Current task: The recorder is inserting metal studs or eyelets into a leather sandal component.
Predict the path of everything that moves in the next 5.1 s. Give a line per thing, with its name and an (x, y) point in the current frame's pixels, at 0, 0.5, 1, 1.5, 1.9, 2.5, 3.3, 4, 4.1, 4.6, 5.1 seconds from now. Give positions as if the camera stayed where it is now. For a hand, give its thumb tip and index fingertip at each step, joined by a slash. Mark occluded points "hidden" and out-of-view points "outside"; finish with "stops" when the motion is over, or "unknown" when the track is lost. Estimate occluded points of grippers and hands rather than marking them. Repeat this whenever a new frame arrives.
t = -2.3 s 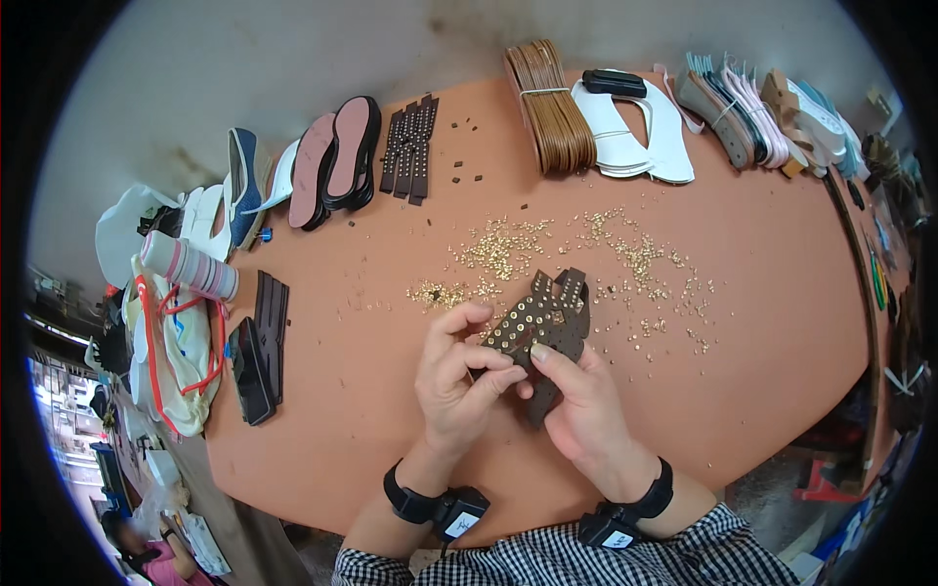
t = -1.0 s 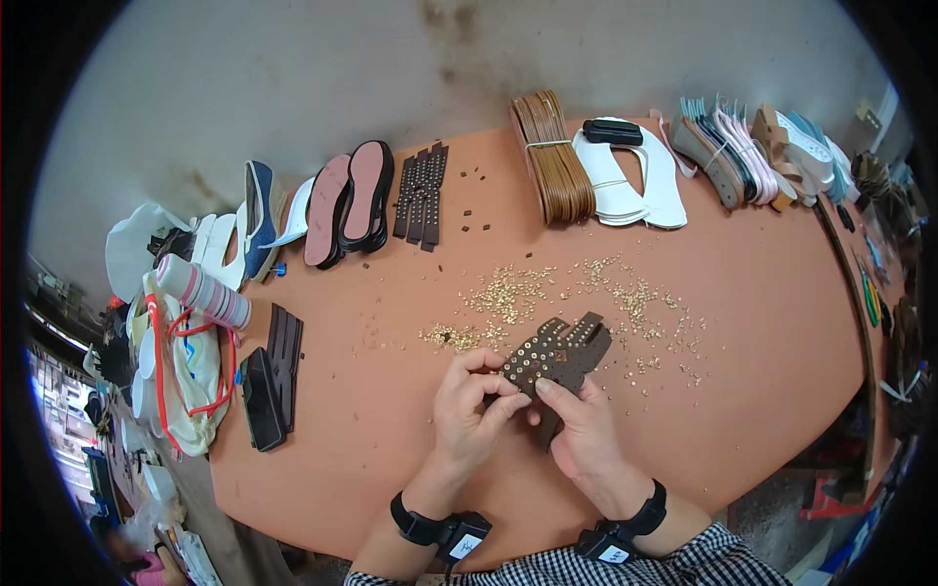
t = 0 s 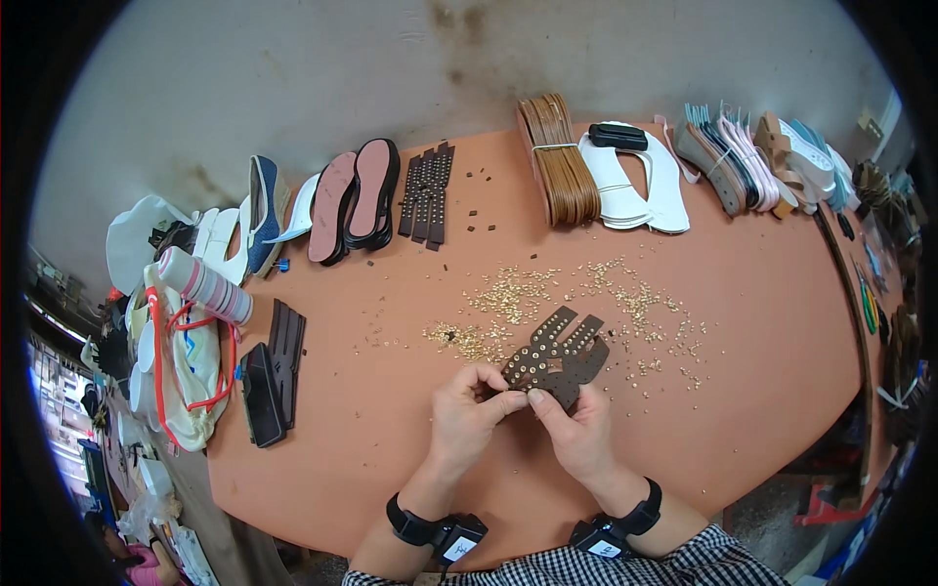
left hand: (520, 398)/(506, 388) (521, 396)/(498, 362) (527, 393)/(498, 369) (445, 370)/(436, 349) (472, 375)/(462, 368) (446, 354)/(442, 355) (520, 406)/(510, 401) (528, 401)/(513, 396) (526, 401)/(512, 395) (523, 403)/(514, 396) (529, 405)/(520, 397)
right hand: (537, 392)/(533, 382) (539, 395)/(532, 384) (538, 391)/(536, 385) (561, 373)/(567, 351) (561, 375)/(564, 362) (553, 382)/(549, 364) (544, 392)/(547, 374) (542, 391)/(542, 376) (540, 393)/(539, 377) (537, 395)/(533, 387) (546, 389)/(544, 376)

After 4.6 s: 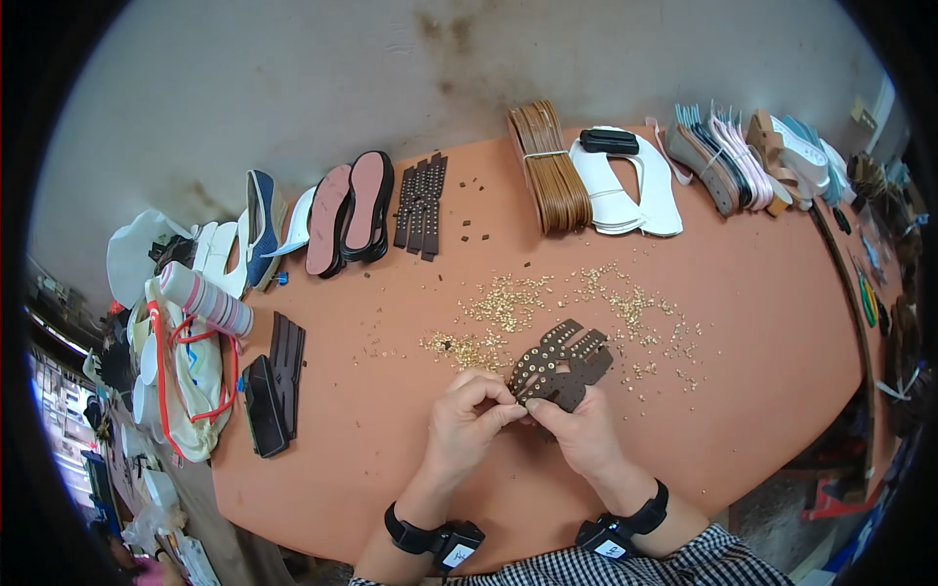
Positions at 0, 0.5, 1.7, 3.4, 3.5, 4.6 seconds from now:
brown leather sandal upper with gold eyelets: (558, 371) (562, 377) (557, 372) (538, 379) (536, 380) (580, 365)
left hand: (519, 409)/(511, 403) (525, 411)/(516, 404) (517, 408)/(504, 397) (512, 405)/(487, 377) (513, 405)/(488, 377) (484, 388)/(479, 386)
right hand: (533, 401)/(529, 393) (541, 395)/(539, 382) (531, 398)/(528, 395) (528, 403)/(523, 391) (528, 402)/(522, 390) (565, 377)/(569, 361)

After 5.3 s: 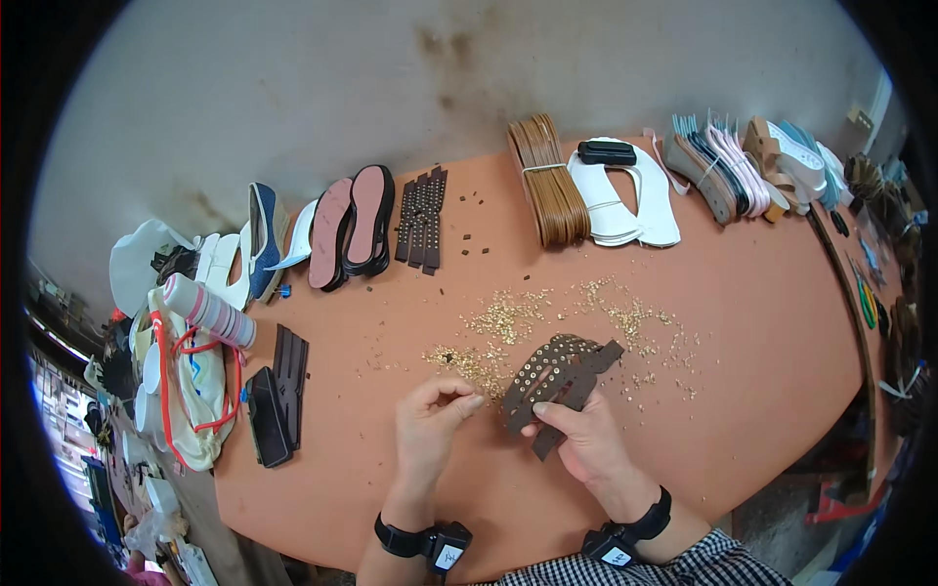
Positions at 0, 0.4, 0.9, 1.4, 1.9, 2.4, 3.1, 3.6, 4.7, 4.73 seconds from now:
brown leather sandal upper with gold eyelets: (558, 384) (564, 384) (558, 385) (558, 383) (554, 385) (555, 383) (553, 381) (594, 366) (567, 379) (566, 380)
left hand: (478, 399)/(472, 391) (519, 418)/(512, 415) (522, 425)/(513, 420) (519, 418)/(514, 420) (518, 415)/(508, 415) (522, 418)/(509, 421) (511, 412)/(504, 402) (453, 400)/(453, 389) (459, 395)/(456, 393) (463, 399)/(460, 397)
right hand: (541, 401)/(543, 383) (540, 408)/(542, 394) (535, 416)/(534, 401) (535, 412)/(531, 407) (534, 412)/(530, 402) (536, 414)/(533, 401) (537, 408)/(536, 396) (581, 366)/(586, 355) (561, 384)/(561, 370) (561, 383)/(560, 371)

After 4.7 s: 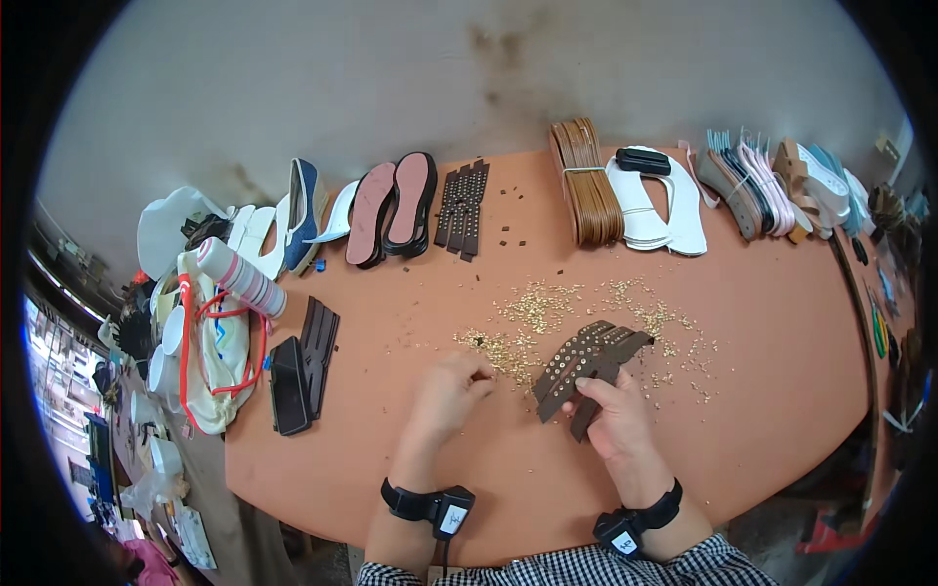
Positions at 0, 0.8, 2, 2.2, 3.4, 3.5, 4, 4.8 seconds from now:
brown leather sandal upper with gold eyelets: (589, 371) (564, 376) (579, 366) (567, 365) (553, 378) (587, 369) (591, 371) (552, 380)
left hand: (488, 383)/(485, 381) (491, 371)/(490, 376) (544, 399)/(534, 394) (540, 394)/(531, 385) (513, 375)/(508, 347) (485, 362)/(484, 349) (490, 382)/(488, 376) (522, 387)/(515, 388)
right hand: (585, 373)/(585, 362) (570, 379)/(564, 366) (554, 405)/(547, 385) (556, 401)/(546, 385) (558, 396)/(558, 374) (592, 378)/(593, 356) (611, 369)/(608, 350) (563, 391)/(560, 376)

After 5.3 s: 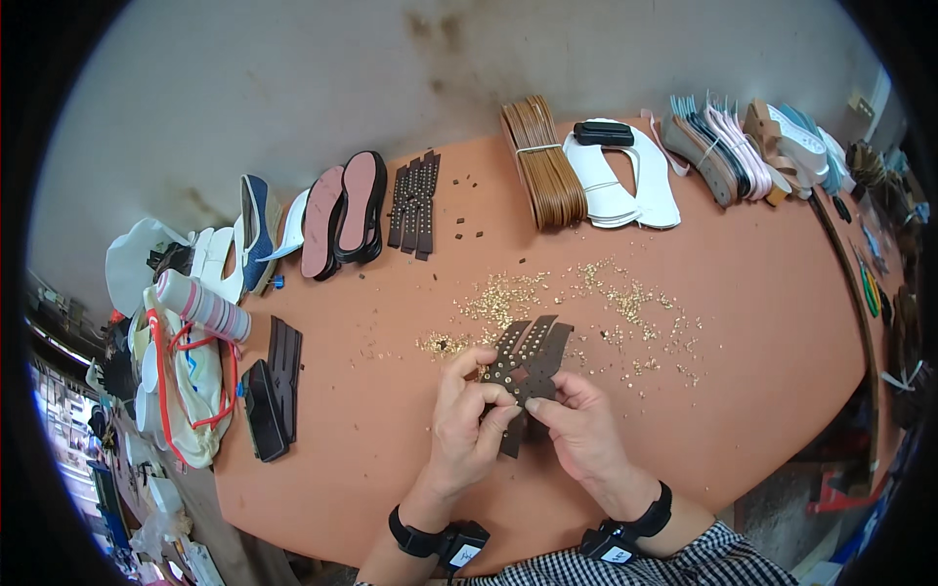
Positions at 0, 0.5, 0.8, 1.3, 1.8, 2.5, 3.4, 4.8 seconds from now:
brown leather sandal upper with gold eyelets: (525, 375) (534, 365) (534, 361) (527, 363) (531, 369) (574, 351) (559, 362) (539, 368)
left hand: (512, 405)/(505, 401) (511, 403)/(505, 399) (515, 404)/(506, 398) (522, 396)/(491, 353) (524, 396)/(501, 356) (447, 384)/(447, 377) (440, 374)/(440, 366) (524, 408)/(512, 408)
right hand: (532, 399)/(527, 377) (531, 403)/(523, 381) (530, 402)/(523, 383) (535, 400)/(531, 383) (533, 405)/(530, 386) (590, 351)/(585, 322) (570, 367)/(564, 345) (539, 391)/(539, 373)

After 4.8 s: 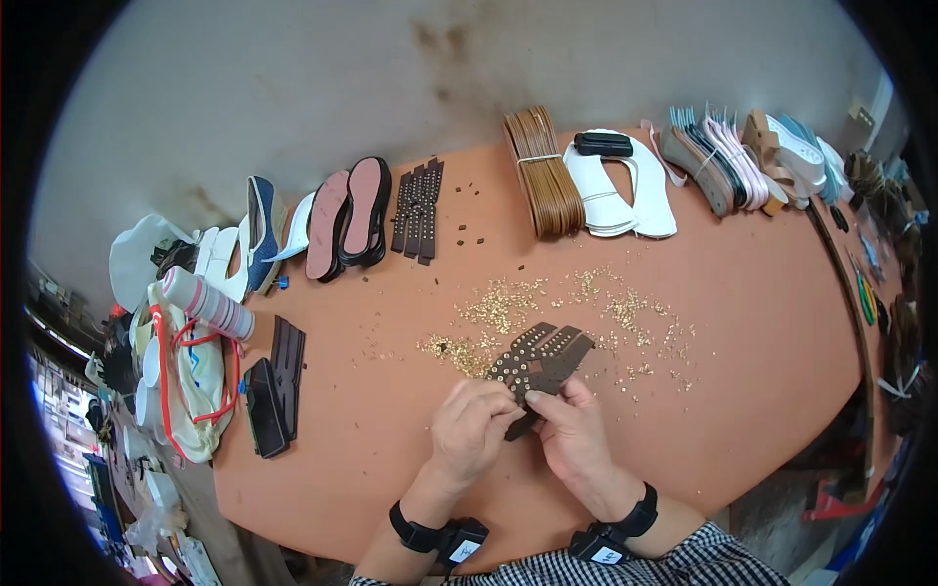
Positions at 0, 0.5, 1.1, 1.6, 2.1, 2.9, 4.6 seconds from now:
left hand: (520, 409)/(508, 409) (521, 415)/(504, 409) (519, 408)/(505, 402) (522, 411)/(506, 407) (520, 404)/(506, 401) (519, 404)/(496, 384) (504, 399)/(492, 371)

